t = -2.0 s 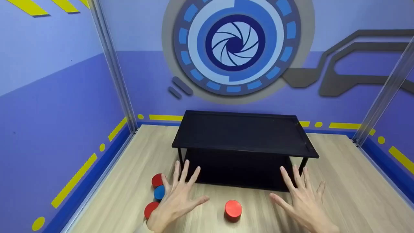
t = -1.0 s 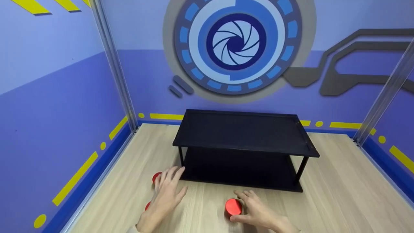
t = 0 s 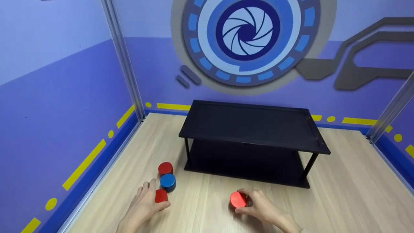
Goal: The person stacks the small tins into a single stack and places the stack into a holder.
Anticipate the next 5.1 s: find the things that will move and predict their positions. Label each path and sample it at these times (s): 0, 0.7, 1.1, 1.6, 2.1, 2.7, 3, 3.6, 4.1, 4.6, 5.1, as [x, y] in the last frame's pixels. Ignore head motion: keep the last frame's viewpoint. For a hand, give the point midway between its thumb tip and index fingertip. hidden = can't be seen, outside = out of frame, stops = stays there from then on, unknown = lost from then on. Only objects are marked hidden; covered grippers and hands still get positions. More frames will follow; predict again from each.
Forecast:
small red round tin: [160, 197] [161, 199] [162, 199] [165, 198] [171, 195] [180, 192] [185, 191] [198, 189] [206, 188] [212, 189] [220, 190]
left hand: [166, 193] [164, 200] [165, 200] [170, 199] [177, 196] [185, 193] [190, 192] [201, 191] [211, 190] [218, 191] [227, 193]

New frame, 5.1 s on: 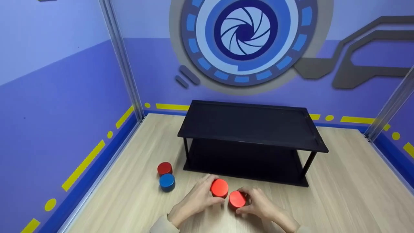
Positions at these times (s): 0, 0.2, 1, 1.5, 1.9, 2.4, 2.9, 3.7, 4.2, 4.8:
small red round tin: [219, 189] [223, 190] [225, 187] [234, 186] [238, 187] stops
left hand: [226, 192] [228, 193] [231, 190] [239, 189] [242, 190] [244, 191] [241, 190] [181, 170] [171, 175] [171, 181]
right hand: [238, 204] [238, 204] [239, 199] [239, 199] [238, 196] stops

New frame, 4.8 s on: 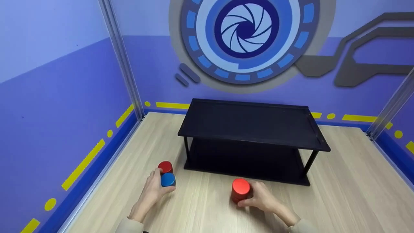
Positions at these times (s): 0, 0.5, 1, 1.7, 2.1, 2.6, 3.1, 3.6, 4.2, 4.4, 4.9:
small blue round tin: [168, 181] [168, 179] [168, 180] [172, 178] [176, 178] [180, 177] [185, 175] [190, 175] [196, 174] [197, 175] [201, 175]
left hand: [171, 180] [170, 177] [171, 181] [177, 179] [180, 178] [184, 177] [189, 176] [194, 175] [199, 175] [201, 175] [205, 175]

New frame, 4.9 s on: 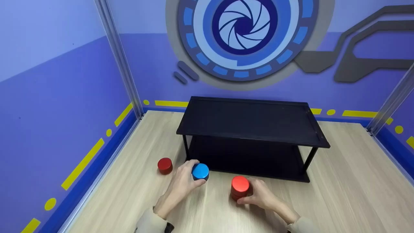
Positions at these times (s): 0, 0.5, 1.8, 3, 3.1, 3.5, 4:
small blue round tin: [200, 173] [205, 172] [215, 172] [226, 174] [228, 174] [231, 175] [236, 175]
left hand: [205, 173] [209, 173] [220, 173] [231, 175] [232, 175] [235, 176] [240, 176]

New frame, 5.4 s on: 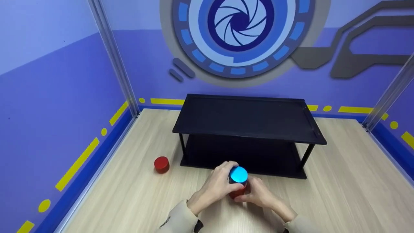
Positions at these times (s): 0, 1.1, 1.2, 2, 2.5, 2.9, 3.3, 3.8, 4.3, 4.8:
left hand: [243, 178] [214, 171] [212, 171] [206, 170] [201, 169] [197, 167] [192, 162] [186, 158] [183, 158] [187, 157]

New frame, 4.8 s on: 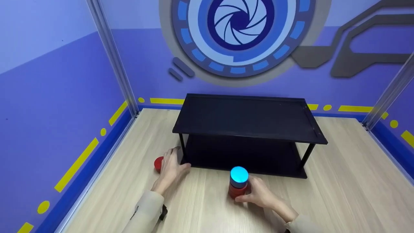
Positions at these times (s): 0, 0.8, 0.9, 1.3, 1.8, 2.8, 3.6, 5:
small red round tin: [159, 164] [163, 163] [163, 163] [164, 163] [171, 162] [184, 160] [198, 159] [218, 160]
left hand: [187, 157] [170, 161] [168, 162] [168, 165] [176, 163] [189, 161] [202, 160] [222, 161]

